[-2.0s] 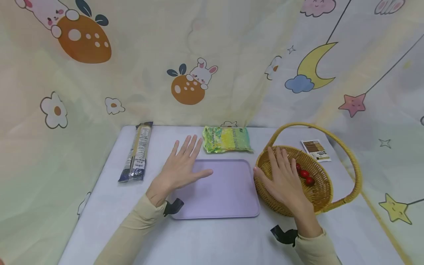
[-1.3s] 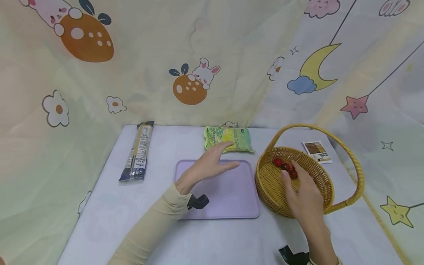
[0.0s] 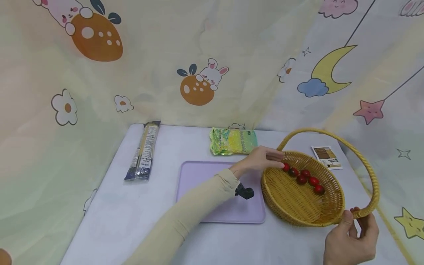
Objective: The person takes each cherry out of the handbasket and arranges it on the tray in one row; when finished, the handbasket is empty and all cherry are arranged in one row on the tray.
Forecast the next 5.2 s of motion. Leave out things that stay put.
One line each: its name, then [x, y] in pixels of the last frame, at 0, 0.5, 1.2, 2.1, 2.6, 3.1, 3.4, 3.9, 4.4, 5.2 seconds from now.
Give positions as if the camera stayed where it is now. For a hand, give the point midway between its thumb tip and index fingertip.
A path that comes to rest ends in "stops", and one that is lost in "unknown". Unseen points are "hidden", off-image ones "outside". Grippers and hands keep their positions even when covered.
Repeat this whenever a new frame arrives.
bright red cherry: [286, 167] hidden hidden hidden hidden hidden [289, 172] [263, 164] [225, 168] [189, 186]
left hand: [286, 161] [297, 161] [306, 164] [297, 166] [294, 170] [298, 171] [296, 172] [267, 167] [229, 171] [192, 188]

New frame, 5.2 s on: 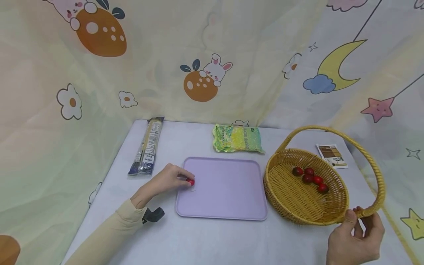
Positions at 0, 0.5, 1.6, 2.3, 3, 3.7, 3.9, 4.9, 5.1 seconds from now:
left hand: [194, 184] [191, 184] [238, 165] [279, 164] [310, 167] [309, 164] [308, 164] [303, 172] [303, 174]

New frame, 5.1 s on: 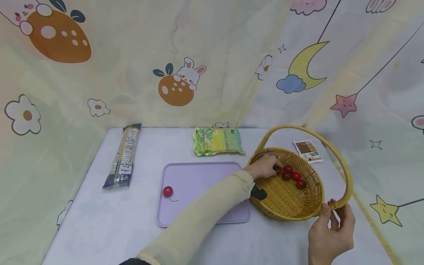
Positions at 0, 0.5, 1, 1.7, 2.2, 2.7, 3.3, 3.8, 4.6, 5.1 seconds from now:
dark red cherry: [280, 170] [278, 169] [274, 166] [223, 159] [199, 169] [187, 182] [179, 189] stops
left hand: [283, 172] [283, 172] [279, 169] [227, 162] [203, 171] [191, 185] [183, 193] [184, 190] [226, 169] [259, 168]

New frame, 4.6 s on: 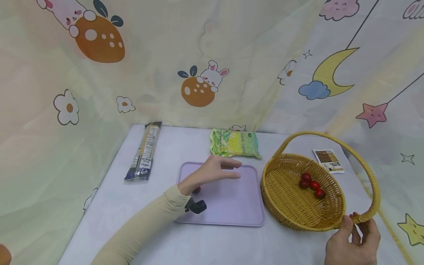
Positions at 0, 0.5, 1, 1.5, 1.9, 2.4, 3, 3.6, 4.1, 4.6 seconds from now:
dark red cherry: [305, 177] [305, 177] [305, 177] [305, 177] [305, 177] [308, 178] [307, 179] [305, 177] [297, 170] [255, 169]
left hand: [243, 172] [277, 173] [300, 176] [311, 174] [311, 172] [314, 176] [311, 180] [311, 177] [302, 173] [260, 171]

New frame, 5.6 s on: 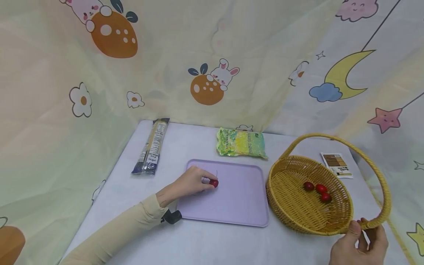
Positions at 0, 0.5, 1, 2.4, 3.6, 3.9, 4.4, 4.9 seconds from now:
left hand: [218, 186] [218, 189] [219, 188] [247, 183] [330, 176] [327, 178] [320, 180] [315, 185]

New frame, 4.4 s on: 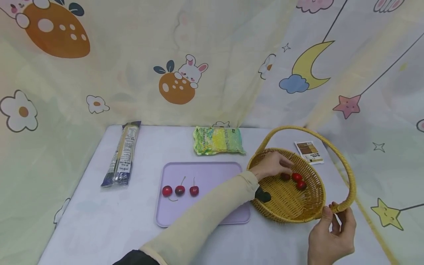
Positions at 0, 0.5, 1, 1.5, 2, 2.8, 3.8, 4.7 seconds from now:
dark red cherry: [285, 176] [287, 176] [287, 178] [288, 176] [276, 167] [226, 169] [205, 182] [205, 183]
left hand: [296, 170] [292, 175] [292, 179] [292, 176] [280, 168] [230, 171] [208, 185] [210, 181]

